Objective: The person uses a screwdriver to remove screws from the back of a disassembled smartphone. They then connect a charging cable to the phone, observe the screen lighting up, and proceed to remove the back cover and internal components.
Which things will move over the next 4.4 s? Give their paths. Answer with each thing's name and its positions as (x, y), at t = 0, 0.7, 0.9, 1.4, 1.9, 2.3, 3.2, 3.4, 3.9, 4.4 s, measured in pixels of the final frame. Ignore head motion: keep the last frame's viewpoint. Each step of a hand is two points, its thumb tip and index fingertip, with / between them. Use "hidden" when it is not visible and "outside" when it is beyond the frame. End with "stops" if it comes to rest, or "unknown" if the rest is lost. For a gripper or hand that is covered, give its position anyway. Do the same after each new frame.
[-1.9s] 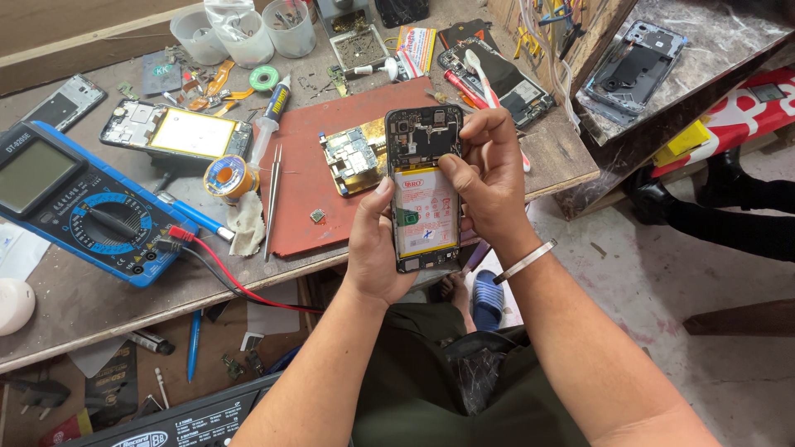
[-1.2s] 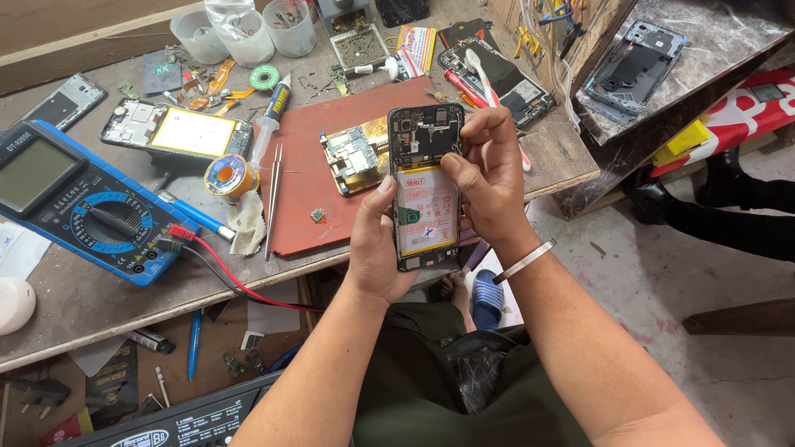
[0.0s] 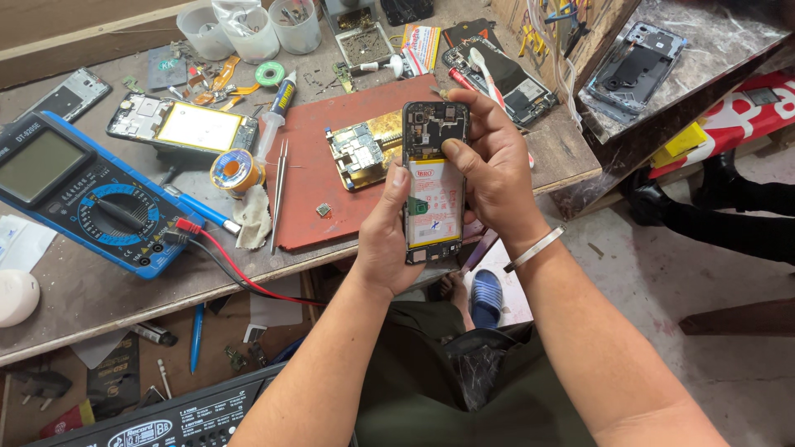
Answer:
opened smartphone with exposed battery and green sticker: (435, 183) (432, 181) (435, 182) (431, 180) (418, 174) (392, 178) (404, 152) (409, 151) stops
silver precision screwdriver with pink cap: hidden hidden hidden hidden hidden hidden (490, 109) (530, 73) (515, 161) (493, 166)
left hand: (397, 169)/(438, 153) (393, 165)/(446, 161) (396, 168)/(446, 162) (392, 165)/(446, 160) (375, 161)/(429, 142) (357, 182)/(400, 134) (351, 162)/(408, 120) (361, 159)/(413, 120) (377, 156)/(417, 118) (379, 156)/(421, 120)
right hand: (447, 146)/(453, 94) (445, 148)/(449, 93) (447, 148)/(455, 95) (446, 143)/(449, 93) (451, 124)/(454, 79) (465, 109)/(468, 72) (502, 124)/(506, 104) (524, 98)/(546, 49) (488, 183)/(511, 148) (466, 182)/(549, 117)

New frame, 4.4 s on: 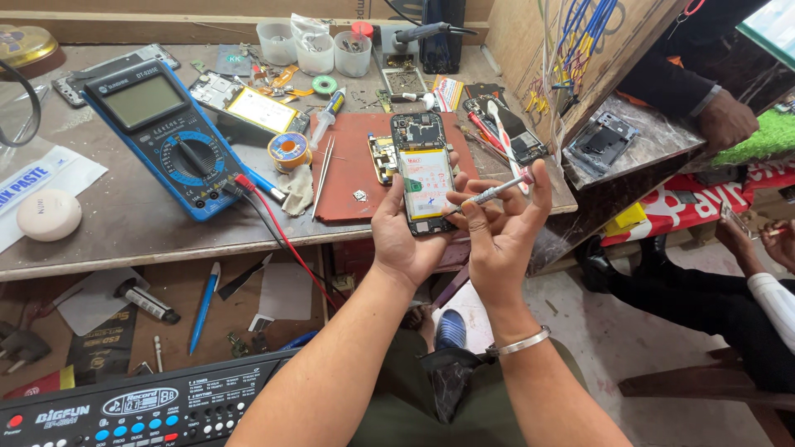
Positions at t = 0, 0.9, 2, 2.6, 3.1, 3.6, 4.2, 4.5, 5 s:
silver precision screwdriver with pink cap: (492, 194) (464, 205) (475, 196) (485, 186) (489, 191) (541, 145) (492, 151) (503, 153) (535, 148)
right hand: (468, 203)/(539, 163) (468, 214)/(482, 185) (478, 201)/(502, 171) (471, 197)/(510, 161) (476, 202)/(529, 163) (526, 151)/(595, 123) (479, 167)/(510, 117) (483, 160)/(487, 145) (513, 148)/(515, 135)

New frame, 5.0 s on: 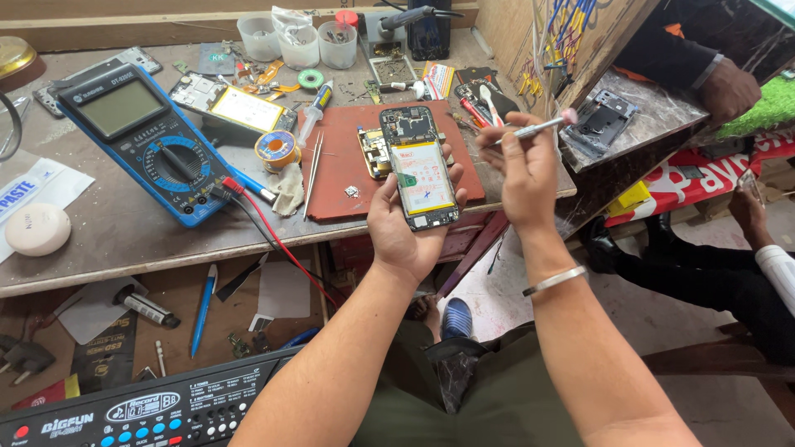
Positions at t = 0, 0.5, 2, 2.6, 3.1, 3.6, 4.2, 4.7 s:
silver precision screwdriver with pink cap: (532, 130) (480, 176) (457, 199) (460, 196) (457, 195) (456, 194) (465, 187) (456, 182)
right hand: (509, 132)/(510, 118) (457, 195)/(527, 134) (463, 204)/(473, 180) (448, 208)/(475, 176) (450, 195)/(473, 172) (463, 197)/(475, 167) (459, 192)/(487, 157) (443, 200)/(484, 145)

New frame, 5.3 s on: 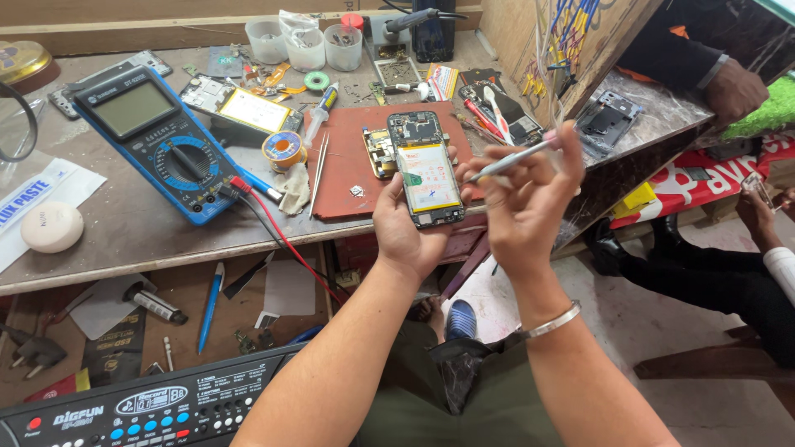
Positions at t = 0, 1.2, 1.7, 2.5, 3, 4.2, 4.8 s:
silver precision screwdriver with pink cap: (509, 160) (506, 136) (522, 123) (487, 149) (482, 154) stops
right hand: (485, 179)/(565, 134) (486, 141)/(497, 120) (499, 132)/(518, 105) (489, 160)/(488, 147) (460, 210)/(469, 194) (460, 224)/(455, 212) (454, 220)/(463, 214)

